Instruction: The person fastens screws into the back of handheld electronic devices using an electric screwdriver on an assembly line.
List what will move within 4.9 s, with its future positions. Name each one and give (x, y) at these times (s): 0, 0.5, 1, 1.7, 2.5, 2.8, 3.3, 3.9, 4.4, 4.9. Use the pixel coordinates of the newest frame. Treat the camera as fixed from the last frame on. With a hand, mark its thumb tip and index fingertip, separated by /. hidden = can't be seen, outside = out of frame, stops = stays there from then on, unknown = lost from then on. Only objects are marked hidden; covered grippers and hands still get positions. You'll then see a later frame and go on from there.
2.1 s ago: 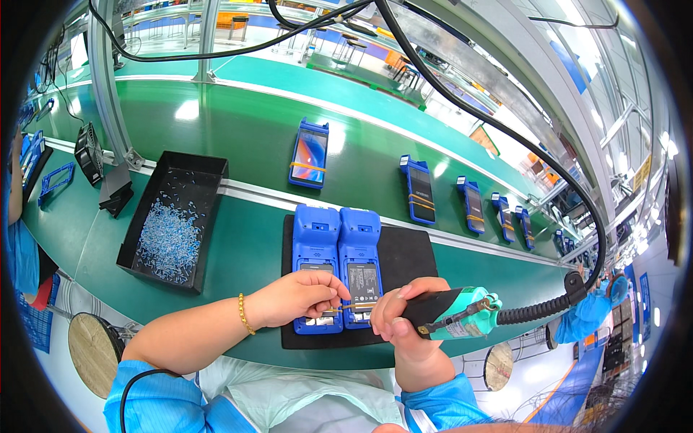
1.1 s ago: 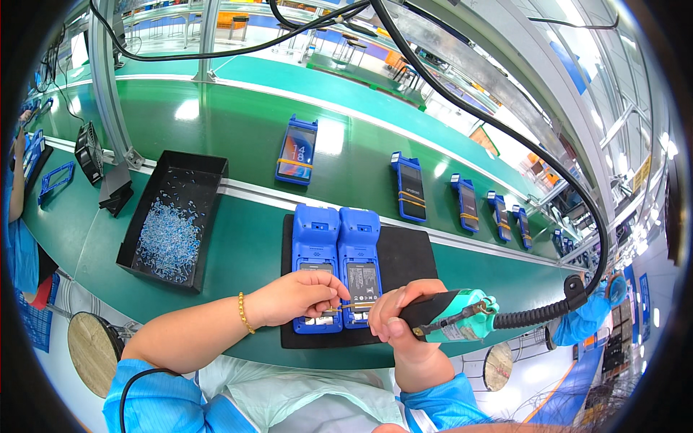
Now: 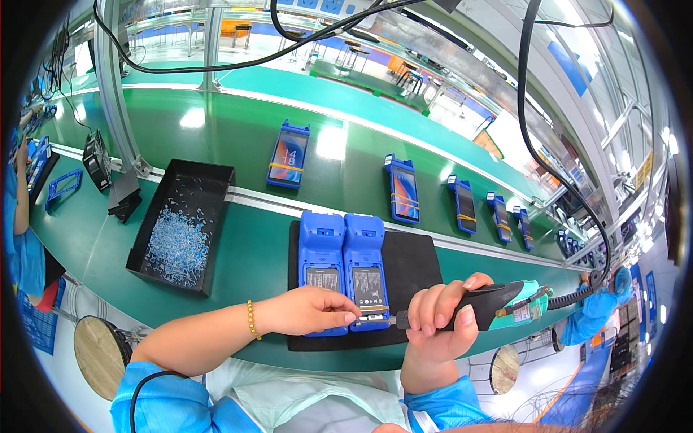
teal and black electric screwdriver: (489, 306) (502, 288) (485, 286) (475, 291) (476, 297) (479, 298) (488, 285) (464, 265) (447, 251) (445, 250)
left hand: (351, 319)/(356, 318) (344, 316)/(352, 322) (335, 303)/(350, 302) (334, 303)/(348, 303) (334, 305)/(347, 305) (334, 304)/(347, 305) (345, 315)/(353, 314) (334, 301)/(340, 306) (193, 189)/(201, 184) (175, 200)/(177, 181)
right hand: (469, 313)/(470, 280) (489, 287)/(490, 264) (453, 288)/(460, 266) (438, 293)/(448, 276) (436, 298)/(448, 284) (440, 300)/(451, 284) (482, 285)/(478, 264) (469, 253)/(462, 244) (452, 239)/(442, 236) (450, 237)/(440, 234)

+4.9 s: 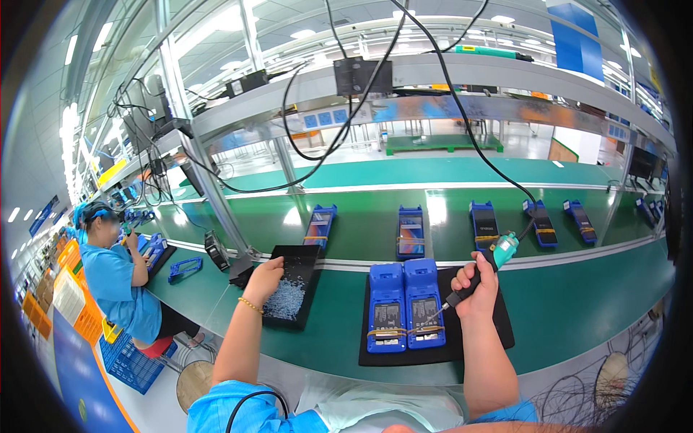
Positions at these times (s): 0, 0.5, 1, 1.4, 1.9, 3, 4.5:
blue handheld terminal with rubber band: (387, 307) (387, 307) (388, 299) (387, 299) (394, 241) (398, 228) (398, 228)
blue handheld terminal with rubber band: (423, 303) (423, 303) (423, 303) (423, 303) (423, 303) (426, 303) (461, 225)
left hand: (282, 270)/(283, 258) (387, 289)/(390, 278) (414, 359)/(416, 309) (405, 349)/(406, 319) (396, 272)/(404, 258) (446, 329)/(445, 297) (473, 267)/(484, 246)
right hand: (483, 255)/(476, 256) (475, 256)/(468, 259) (481, 257)/(474, 259) (478, 255)/(472, 258) (482, 257)/(475, 258) (482, 257)/(474, 256) (473, 272)/(463, 264)

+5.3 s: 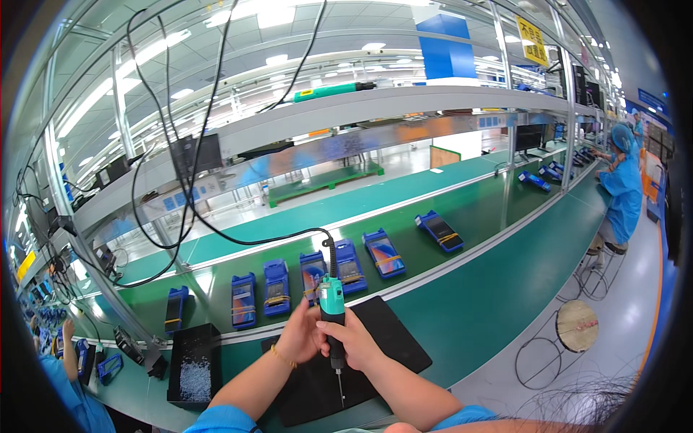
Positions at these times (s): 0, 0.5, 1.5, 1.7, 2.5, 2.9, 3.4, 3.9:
teal and black electric screwdriver: (332, 317) (296, 336) (278, 316) (275, 317) (239, 314) (245, 317) stops
blue handheld terminal with rubber band: (383, 253) (383, 253) (376, 250) (373, 255) (301, 354) (292, 367) (296, 372) (296, 372)
left hand: (315, 300)/(337, 305) (289, 353)/(308, 341) (281, 330)/(294, 319) (273, 332)/(287, 320) (230, 327)/(250, 317) (236, 330)/(256, 319) stops
right hand: (322, 326)/(321, 318) (303, 350)/(300, 323) (382, 271)/(398, 245) (374, 277)/(390, 251) (339, 358)/(315, 367) (318, 368)/(301, 374) (350, 333)/(361, 321) (418, 262)/(440, 242)

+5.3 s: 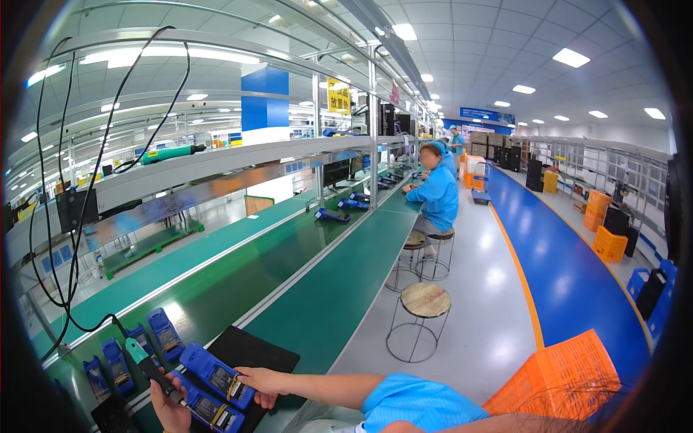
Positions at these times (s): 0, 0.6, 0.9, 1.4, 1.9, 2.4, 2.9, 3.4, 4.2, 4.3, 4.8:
teal and black electric screwdriver: (148, 368) (156, 365) (161, 366) (159, 334) (166, 327) (180, 362) (176, 369) (174, 373) (176, 382) stops
left hand: (149, 381)/(162, 374) (172, 387)/(170, 366) (180, 395)/(170, 367) (145, 378)/(134, 363) (181, 402)/(161, 387) (212, 431)/(174, 390) outside/(173, 393) unknown
right hand: (238, 378)/(234, 381) (185, 396)/(179, 369) (178, 406)/(170, 391) (157, 345)/(146, 344) (161, 344)/(154, 329) (174, 393)/(162, 369) (174, 400)/(162, 378) (171, 401)/(162, 380) (181, 418)/(164, 400) stops

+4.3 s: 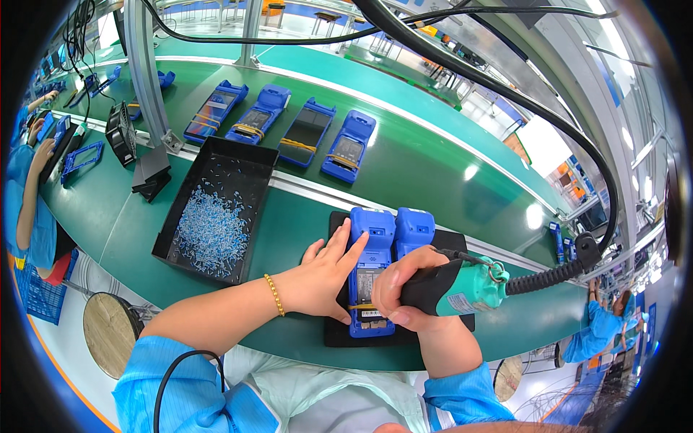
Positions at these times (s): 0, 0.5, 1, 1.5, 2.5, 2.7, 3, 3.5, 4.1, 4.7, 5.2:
teal and black electric screwdriver: (449, 290) (457, 298) (456, 300) (453, 285) (455, 298) (454, 299) (465, 299) (480, 282) (485, 286) (471, 287) (478, 292)
right hand: (386, 318)/(395, 278) (393, 318)/(404, 276) (393, 322)/(404, 278) (394, 305)/(407, 273) (389, 308)/(409, 280) (388, 313)/(407, 283) (400, 315)/(418, 279) (425, 289)/(442, 259) (433, 290)/(453, 261) (415, 290)/(437, 266) (419, 291)/(445, 268)

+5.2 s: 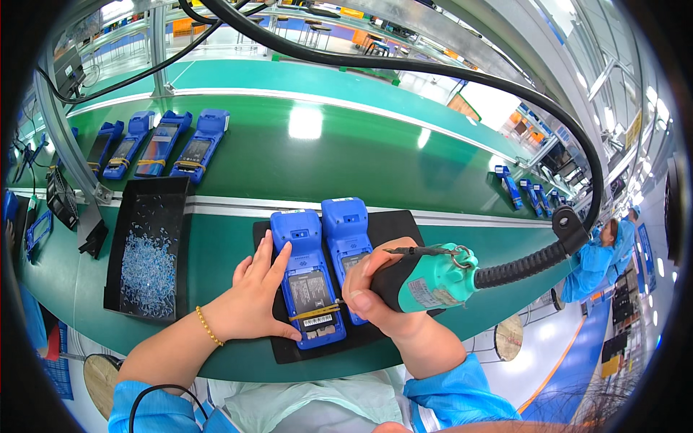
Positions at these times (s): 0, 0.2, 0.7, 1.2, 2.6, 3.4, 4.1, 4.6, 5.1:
teal and black electric screwdriver: (420, 281) (424, 282) (429, 284) (449, 282) (446, 242) (442, 241) (458, 240) (478, 234) (456, 250)
right hand: (346, 295)/(370, 263) (347, 297)/(371, 265) (353, 296)/(377, 264) (376, 278)/(402, 247) (409, 236)/(432, 222) (402, 236)/(428, 221) (417, 236)/(436, 220) (430, 234)/(451, 213) (401, 257)/(418, 229)

